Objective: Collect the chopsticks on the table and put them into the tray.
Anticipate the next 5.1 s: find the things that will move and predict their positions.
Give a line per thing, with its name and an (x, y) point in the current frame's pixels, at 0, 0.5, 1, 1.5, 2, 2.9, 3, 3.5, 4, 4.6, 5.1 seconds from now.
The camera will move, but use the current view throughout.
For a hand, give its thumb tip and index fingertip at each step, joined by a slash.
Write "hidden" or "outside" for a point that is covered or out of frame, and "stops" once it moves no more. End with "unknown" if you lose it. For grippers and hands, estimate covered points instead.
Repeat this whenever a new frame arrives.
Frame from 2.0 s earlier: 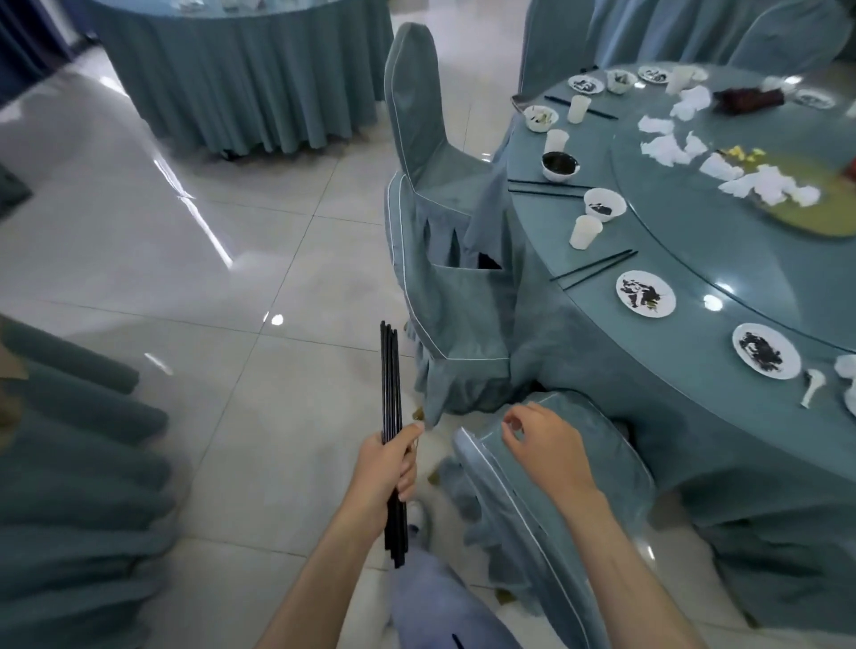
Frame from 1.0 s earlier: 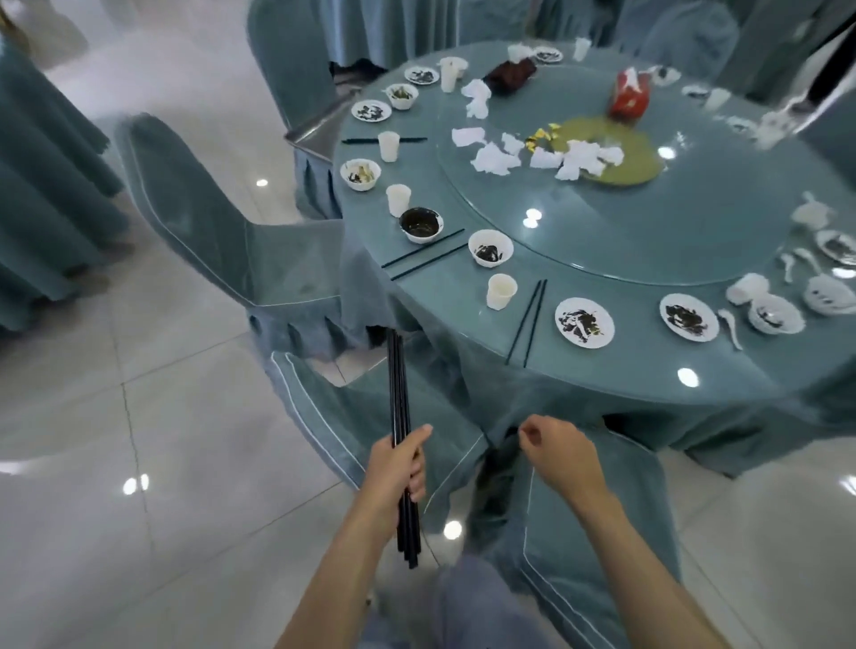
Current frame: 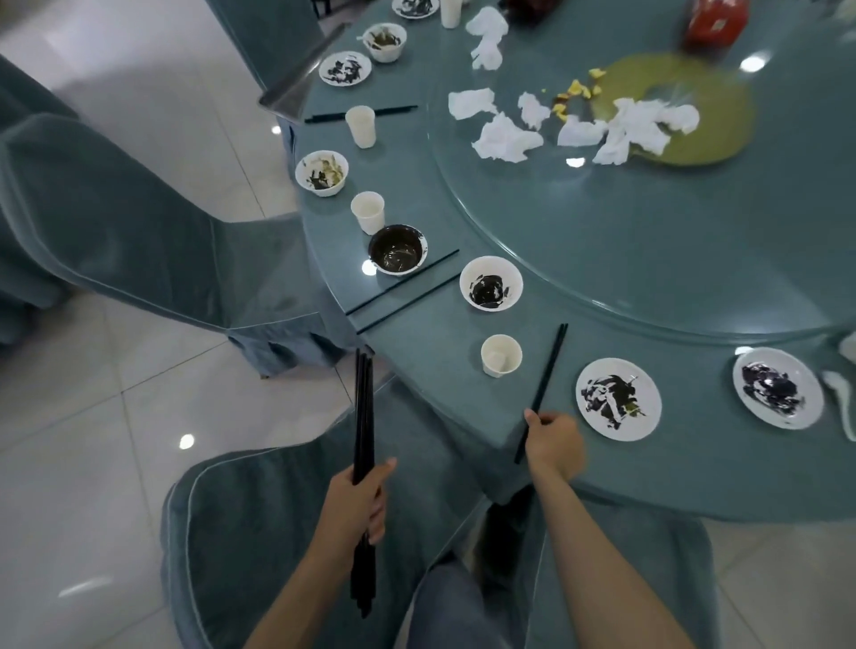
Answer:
bundle of black chopsticks: (364, 482) (353, 492) (255, 537) (101, 537) (150, 448) (156, 227) (156, 198) (211, 156) (278, 184) (260, 154) (240, 170)
pair of black chopsticks: (542, 392) (543, 396) (510, 445) (221, 471) (213, 429) hidden hidden hidden hidden hidden hidden
left hand: (395, 465)/(372, 492) (387, 479)/(362, 505) (297, 529)/(260, 558) (147, 522)/(125, 545) (189, 431)/(209, 454) (196, 216)/(156, 229) (193, 191)/(158, 201) (248, 170)/(212, 177) (302, 203)/(273, 203) (285, 173)/(257, 175) (267, 185)/(247, 191)
right hand: (530, 411)/(534, 422) (534, 412)/(528, 430) (490, 468)/(485, 457) (244, 503)/(245, 494) (227, 400)/(230, 404) (217, 253)/(219, 249) (213, 240)/(212, 242) (273, 220)/(258, 219) (389, 288)/(408, 309) (399, 292)/(402, 300) (412, 294)/(410, 306)

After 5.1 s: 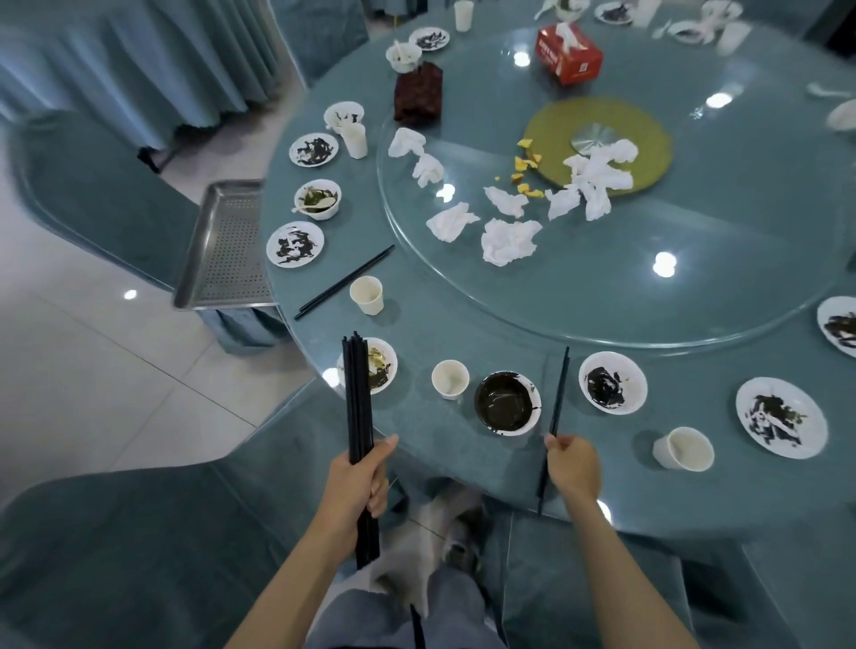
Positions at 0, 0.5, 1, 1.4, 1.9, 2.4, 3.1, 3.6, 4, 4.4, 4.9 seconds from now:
bundle of black chopsticks: (361, 448) (337, 468) (142, 580) outside outside (2, 394) (23, 278) (63, 249) (156, 216) (196, 201) (172, 175)
pair of black chopsticks: (554, 428) (435, 447) (188, 591) outside outside hidden hidden hidden hidden hidden hidden
pair of black chopsticks: (345, 281) (345, 281) (345, 281) (345, 281) (345, 281) (345, 281) (345, 281) (345, 281) (345, 281) (353, 272) (325, 262)
left hand: (399, 444)/(387, 467) (374, 461)/(380, 475) (173, 567)/(202, 557) outside/(6, 641) outside (43, 389)/(9, 405) (45, 278)/(23, 289) (90, 258)/(48, 259) (180, 225)/(144, 226) (219, 211)/(186, 211) (196, 180)/(164, 185)
right hand: (550, 437)/(550, 448) (434, 460)/(441, 478) (190, 595)/(189, 627) outside outside (138, 426)/(137, 430) (146, 337)/(145, 346) (190, 319)/(198, 323) (290, 293)/(304, 300) (328, 289)/(326, 301) (306, 270)/(299, 282)

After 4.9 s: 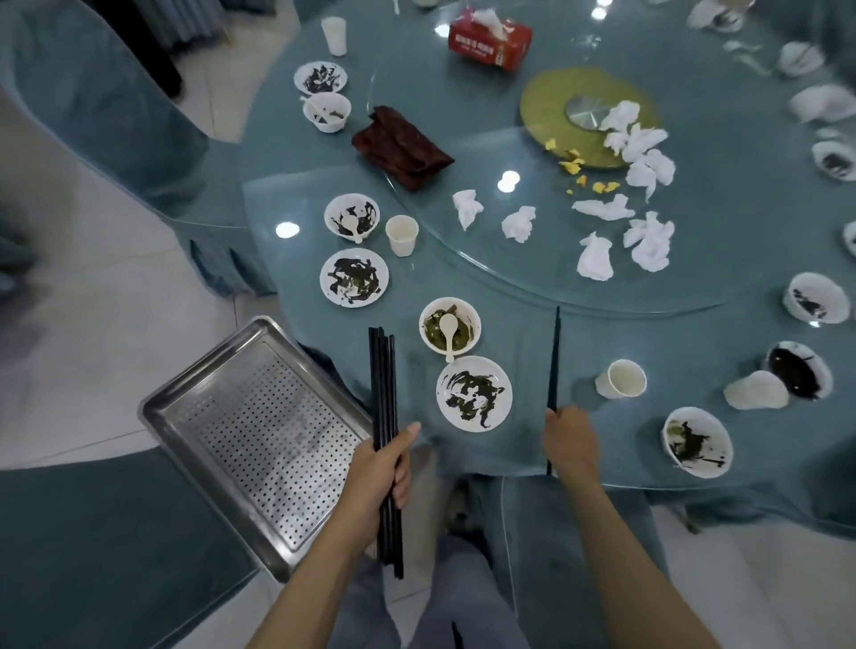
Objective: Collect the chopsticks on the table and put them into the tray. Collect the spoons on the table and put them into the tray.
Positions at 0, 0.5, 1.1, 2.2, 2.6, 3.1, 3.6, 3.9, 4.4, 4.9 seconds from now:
bundle of black chopsticks: (387, 450) (372, 441) (345, 431) (299, 434) (334, 490) (348, 505) stops
pair of black chopsticks: (554, 388) (401, 451) hidden hidden hidden hidden hidden hidden hidden hidden
left hand: (423, 428)/(399, 472) (363, 444)/(378, 450) (328, 445)/(344, 445) (295, 443)/(289, 457) (325, 497)/(316, 508) (333, 515)/(334, 502) (329, 535)/(341, 492) (320, 549)/(333, 498) (336, 532)/(326, 501) (335, 541)/(328, 504)
right hand: (551, 412)/(551, 429) (395, 496)/(406, 511) (377, 489)/(368, 502) (334, 483)/(325, 481) (343, 500)/(346, 504) (346, 502)/(351, 499) (341, 500)/(347, 496) (349, 507)/(355, 496) (348, 524)/(343, 485) (347, 522)/(348, 485)

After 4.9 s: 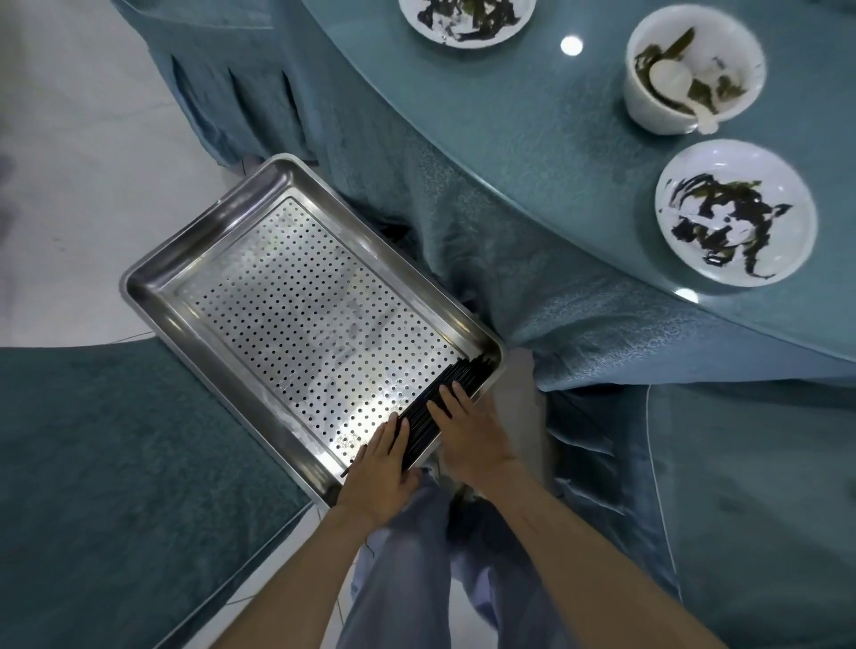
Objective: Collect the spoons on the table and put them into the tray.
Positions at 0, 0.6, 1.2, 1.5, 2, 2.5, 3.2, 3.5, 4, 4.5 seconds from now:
white ceramic spoon: (682, 92) (682, 92) (682, 92) (682, 92) (679, 88) outside (368, 159) (209, 376) outside outside
left hand: (418, 469)/(403, 419) (425, 448)/(423, 421) (622, 224)/(588, 224) (653, 74)/(616, 103) (641, 69)/(618, 87) outside/(740, 24) (347, 180)/(372, 209) (16, 624)/(95, 583) unknown
right hand: (437, 444)/(432, 394) (567, 483)/(578, 440) outside outside (740, 84)/(746, 136) (816, 1)/(808, 32) (674, 294)/(636, 269) outside/(564, 615) unknown

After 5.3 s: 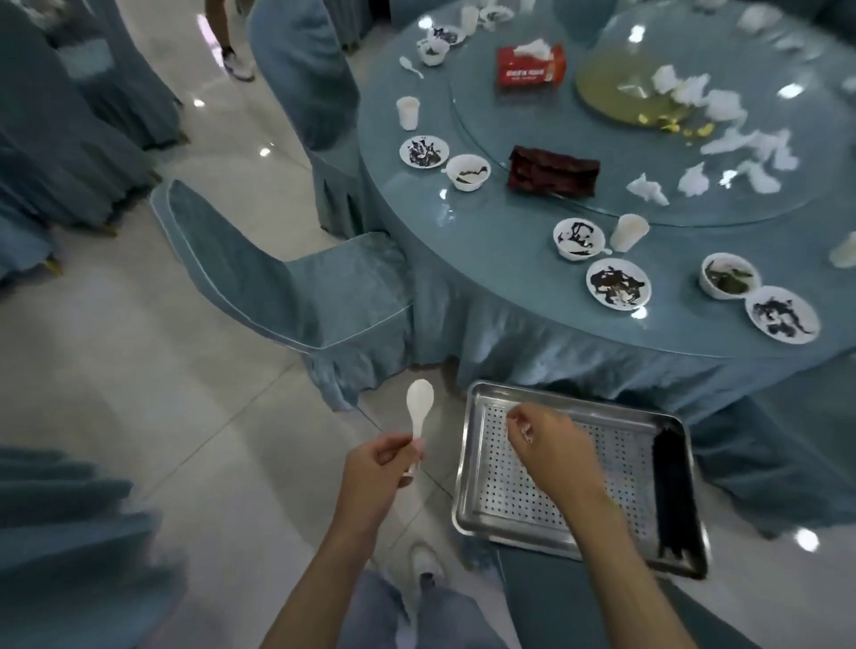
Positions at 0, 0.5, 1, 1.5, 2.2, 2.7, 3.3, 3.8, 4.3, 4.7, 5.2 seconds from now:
white ceramic spoon: (417, 416) (391, 276) (455, 198) (499, 177) (481, 157) (449, 138) (446, 125) (417, 129) (406, 122) (427, 112) (448, 119)
white ceramic spoon: (582, 248) (582, 248) (582, 248) (582, 247) (562, 194) (466, 156) (451, 148) (417, 149) (407, 143) (433, 135) (458, 146)
white ceramic spoon: (464, 174) (464, 174) (464, 174) (464, 174) (464, 174) (464, 174) (464, 174) (464, 174) (461, 170) (482, 140) (466, 141)
left hand: (418, 443)/(419, 441) (393, 304)/(395, 305) (451, 227)/(451, 229) (487, 201)/(487, 202) (475, 187)/(476, 185) (450, 171)/(451, 169) (445, 150)/(447, 154) (417, 147)/(419, 152) (406, 142)/(408, 145) (427, 137)/(429, 140) (453, 143)/(454, 147)
right hand: (509, 417)/(509, 420) (480, 324)/(483, 331) (556, 259)/(556, 264) (604, 242)/(604, 264) (559, 208)/(562, 212) (456, 169)/(463, 167) (449, 150)/(449, 158) (448, 161)/(450, 159) (448, 169)/(450, 166) (487, 121)/(488, 119) (468, 146)/(469, 155)

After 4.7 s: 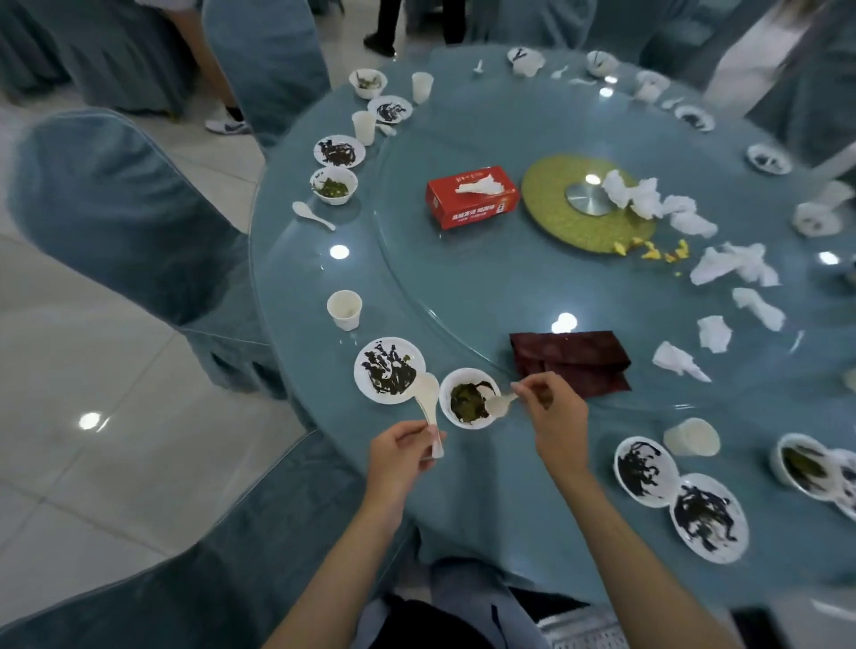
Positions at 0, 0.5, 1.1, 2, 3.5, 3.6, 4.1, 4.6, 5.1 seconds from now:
white ceramic spoon: (431, 409) (494, 453) (512, 488) outside outside outside (25, 205) (162, 156) (190, 151)
white ceramic spoon: (429, 405) (493, 452) (516, 490) outside outside outside (8, 195) (155, 146) (185, 141)
white ceramic spoon: (506, 401) (498, 430) (510, 476) outside outside outside (54, 212) (175, 164) (198, 158)
left hand: (432, 431)/(434, 430) (496, 465)/(493, 461) (512, 520)/(510, 508) outside outside outside (7, 226)/(18, 226) (152, 171)/(155, 171) (182, 164)/(183, 164)
right hand: (516, 387)/(521, 391) (531, 480)/(531, 485) (526, 537)/(523, 547) outside (6, 385)/(14, 389) (31, 357)/(36, 363) (132, 256)/(136, 260) (270, 220)/(281, 217) (313, 233)/(317, 230)

